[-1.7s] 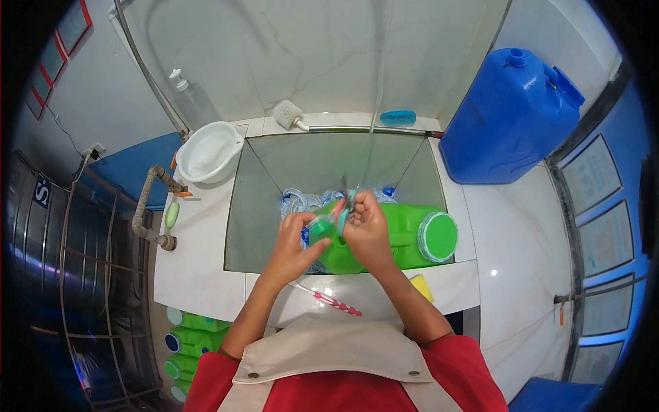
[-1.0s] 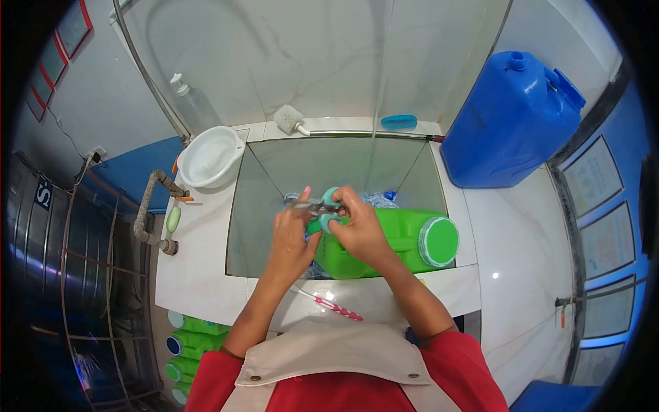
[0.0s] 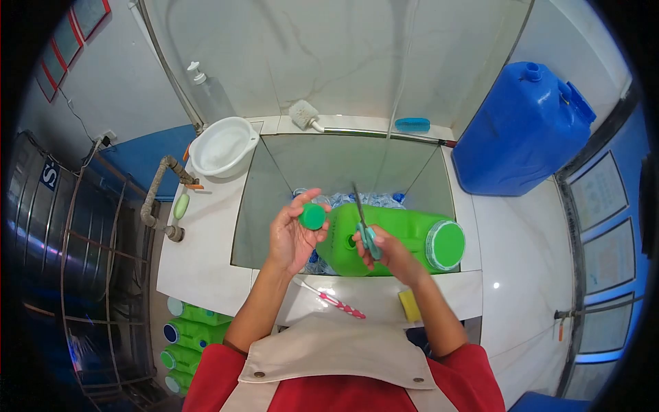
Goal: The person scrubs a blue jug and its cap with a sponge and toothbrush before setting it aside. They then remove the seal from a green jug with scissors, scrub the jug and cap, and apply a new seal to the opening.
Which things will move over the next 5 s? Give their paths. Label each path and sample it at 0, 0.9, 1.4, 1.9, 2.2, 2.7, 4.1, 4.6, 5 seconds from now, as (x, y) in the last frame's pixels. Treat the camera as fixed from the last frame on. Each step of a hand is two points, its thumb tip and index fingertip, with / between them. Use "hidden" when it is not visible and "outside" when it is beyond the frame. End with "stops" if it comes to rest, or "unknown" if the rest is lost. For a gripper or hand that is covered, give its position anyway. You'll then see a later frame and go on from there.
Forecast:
small green cap: (312, 216) (313, 225) (316, 227) (316, 227) (314, 225) (318, 221) (209, 261) (197, 250) (223, 226)
teal-handled scissors: (364, 227) (340, 249) (343, 246) (343, 245) (336, 255) (336, 254) (356, 301) stops
pink and white toothbrush: (331, 300) (331, 300) (331, 300) (331, 300) (331, 300) (331, 300) (276, 268) (205, 164) (230, 236)
left hand: (295, 194)/(316, 202) (295, 201)/(314, 214) (297, 203)/(316, 215) (297, 203)/(316, 215) (296, 202)/(316, 214) (303, 199)/(316, 206) (198, 254)/(210, 249) (190, 238)/(199, 240) (215, 214)/(225, 216)
right hand: (366, 239)/(359, 241) (331, 253)/(346, 260) (337, 257)/(350, 262) (337, 255)/(351, 264) (338, 253)/(350, 264) (337, 260)/(348, 266) (298, 276)/(302, 271) (218, 162)/(222, 163) (256, 253)/(239, 239)

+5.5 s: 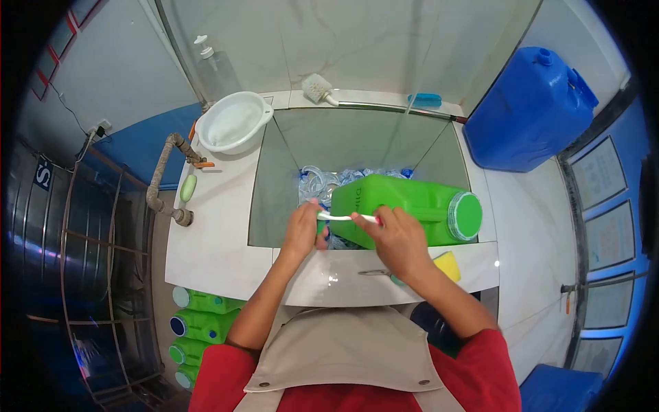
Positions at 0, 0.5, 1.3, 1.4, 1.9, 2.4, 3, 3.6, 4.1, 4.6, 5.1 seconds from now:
small green cap: (321, 222) (336, 220) (346, 213) (341, 210) (333, 191) (338, 188) (345, 181) (343, 175) (351, 189) (348, 231) (342, 267)
pink and white toothbrush: (352, 218) (389, 227) (405, 199) (405, 201) (401, 202) (368, 216) (382, 185) (373, 205) (379, 205) (422, 210) (424, 206)
left hand: (306, 198)/(318, 211) (337, 197)/(342, 211) (348, 183)/(351, 203) (351, 186)/(354, 206) (331, 168)/(344, 181) (342, 176)/(353, 179) (343, 161)/(358, 160) (342, 162)/(350, 161) (322, 165)/(356, 157) (357, 236)/(360, 221) (353, 274)/(356, 257)
right hand: (372, 235)/(354, 217) (405, 243)/(389, 225) (415, 208)/(400, 188) (415, 215)/(399, 196) (405, 230)/(399, 208) (384, 243)/(374, 213) (384, 234)/(381, 201) (385, 237)/(378, 206) (391, 238)/(383, 206) (433, 222)/(418, 210) (426, 215)/(414, 213)

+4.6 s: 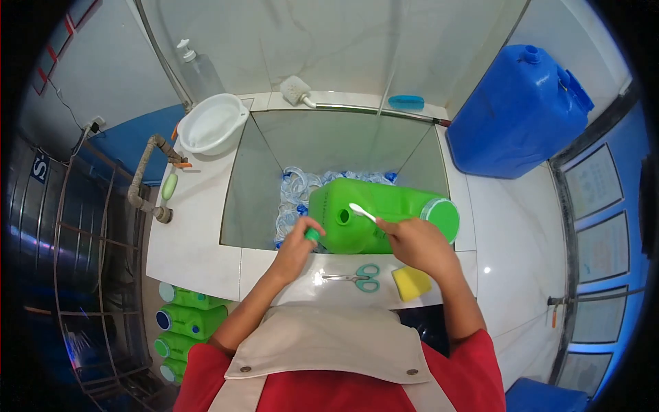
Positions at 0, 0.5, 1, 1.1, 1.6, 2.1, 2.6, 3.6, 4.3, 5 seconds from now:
small green cap: (312, 235) (307, 270) stops
pink and white toothbrush: (373, 218) (374, 212) (371, 205) (370, 204) (361, 217) (381, 180) (371, 234) (246, 284) stops
green plastic jug: (381, 214) (381, 214) (380, 209) (379, 211) (381, 212) (378, 217) (399, 219) (341, 216) (342, 214) (310, 228)
large green lid: (443, 219) (443, 219) (443, 219) (443, 219) (443, 219) (443, 219) (443, 219) (389, 214) (388, 214) (322, 188)
large printed plastic seal band: (427, 209) (427, 209) (427, 209) (427, 209) (427, 209) (427, 209) (427, 209) (362, 209) (364, 205) (300, 181)
left hand: (314, 241)/(319, 225) (313, 278)/(317, 261) (334, 191)/(340, 177) (338, 189)/(345, 177) (338, 189)/(345, 179) (336, 191)/(341, 179) (344, 203)/(343, 184) (310, 237)/(315, 218) (317, 227)/(324, 210) (286, 218)/(285, 204)
right hand: (393, 230)/(378, 217) (385, 223)/(374, 220) (383, 223)/(370, 217) (386, 224)/(371, 219) (387, 228)/(363, 222) (408, 211)/(396, 196) (373, 243)/(376, 230) (353, 219)/(368, 207) (356, 262)/(358, 234) (317, 201)/(327, 151)

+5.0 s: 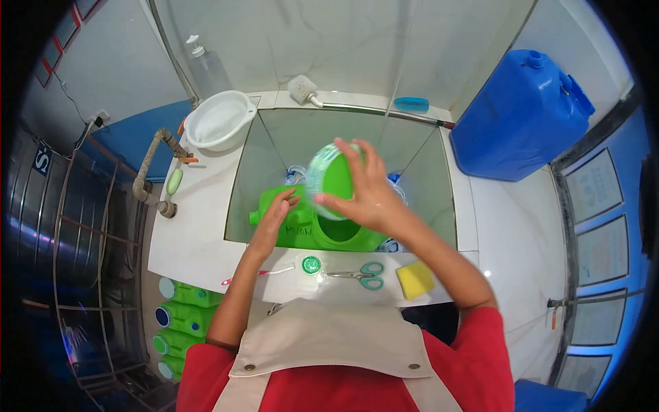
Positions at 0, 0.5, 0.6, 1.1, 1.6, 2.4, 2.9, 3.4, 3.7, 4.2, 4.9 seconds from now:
teal-handled scissors: (360, 275) (356, 275) (361, 271) (348, 243) (344, 239) (404, 167) (442, 153) (448, 179) (378, 274) (357, 280) (357, 280)
large green lid: (334, 182) (272, 193) (278, 190) (324, 217) (328, 224) (352, 220) (336, 169) (296, 146) (299, 148) (305, 155) (253, 172)
yellow sponge: (415, 279) (415, 279) (415, 279) (415, 279) (415, 279) (415, 279) (415, 279) (415, 279) (415, 279) (409, 272) (237, 128)
large printed plastic seal band: (316, 171) (248, 167) (256, 163) (326, 185) (331, 195) (386, 188) (402, 170) hidden hidden hidden hidden
left hand: (294, 213)/(293, 199) (255, 191)/(248, 175) (261, 186)/(256, 171) (317, 196)/(313, 181) (330, 210)/(325, 197) (348, 231)/(341, 213) (319, 198)/(299, 174) (291, 157)/(285, 148) (302, 163)/(292, 150) (287, 154)/(294, 144) (227, 163)/(250, 155)
right hand: (327, 195)/(338, 147) (373, 277)/(372, 272) (377, 275)/(376, 271) (350, 257)/(343, 266) (344, 240)/(344, 251) (392, 185)/(399, 171) (442, 160)/(449, 155) (449, 186)/(460, 184) (386, 280)/(393, 266) (407, 281)/(410, 257) (244, 145)/(246, 140)

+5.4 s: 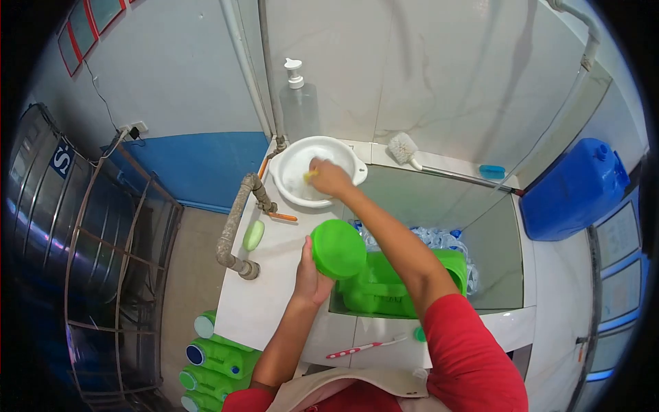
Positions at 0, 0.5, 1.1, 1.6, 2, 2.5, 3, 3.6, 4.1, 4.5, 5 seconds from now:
large green lid: (338, 249) (421, 233) (480, 241) (461, 254) (445, 267) (442, 254) (420, 270) (436, 257) (430, 232) (432, 243) (421, 249)
yellow sponge: (310, 176) (448, 241) (539, 265) (502, 270) (505, 248) (490, 227) (473, 262) (484, 219) (458, 278) (494, 224) (448, 286)
left hand: (308, 236)/(334, 230) (398, 223)/(414, 220) (466, 232)/(472, 227) (426, 254)/(434, 240) (407, 241)/(444, 234) (444, 263)/(435, 245) (427, 284)/(426, 263) (435, 284)/(433, 251) (400, 235)/(413, 224) (408, 228)/(417, 227) (403, 225)/(426, 220)
right hand: (314, 177)/(315, 169) (424, 233)/(425, 216) (485, 260)/(490, 238) (456, 253)/(452, 241) (450, 248)/(448, 241) (454, 229)/(445, 224) (433, 257)/(431, 249) (437, 238)/(439, 228) (438, 255)/(437, 241) (464, 214)/(464, 212) (434, 269)/(434, 259)

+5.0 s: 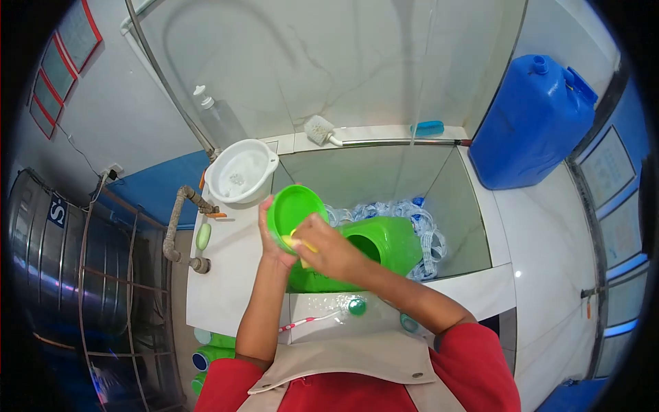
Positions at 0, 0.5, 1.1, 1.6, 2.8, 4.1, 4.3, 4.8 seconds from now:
teal-handled scissors: (407, 320) (407, 320) (407, 320) (407, 320) hidden (402, 288) (365, 239) hidden
pink and white toothbrush: (309, 319) (309, 319) (309, 319) (302, 317) (311, 239) (319, 319) stops
large green lid: (298, 217) (304, 221) (287, 239) (269, 232) (309, 234) (314, 240) (320, 249) (283, 215)
yellow sponge: (299, 246) (314, 255) (454, 307) stops
left hand: (269, 198)/(299, 189) (277, 199)/(303, 184) (260, 220)/(296, 214) (258, 249)/(258, 225) (302, 264)/(289, 218) (289, 247)/(291, 217) (296, 243)/(304, 218) (267, 241)/(270, 202)
right hand: (306, 234)/(306, 224) (324, 253)/(318, 249) (399, 311)/(398, 303) (318, 317)/(316, 315) (334, 267)/(319, 241) (391, 299)/(393, 277) (350, 250)/(359, 230) (334, 250)/(332, 231)

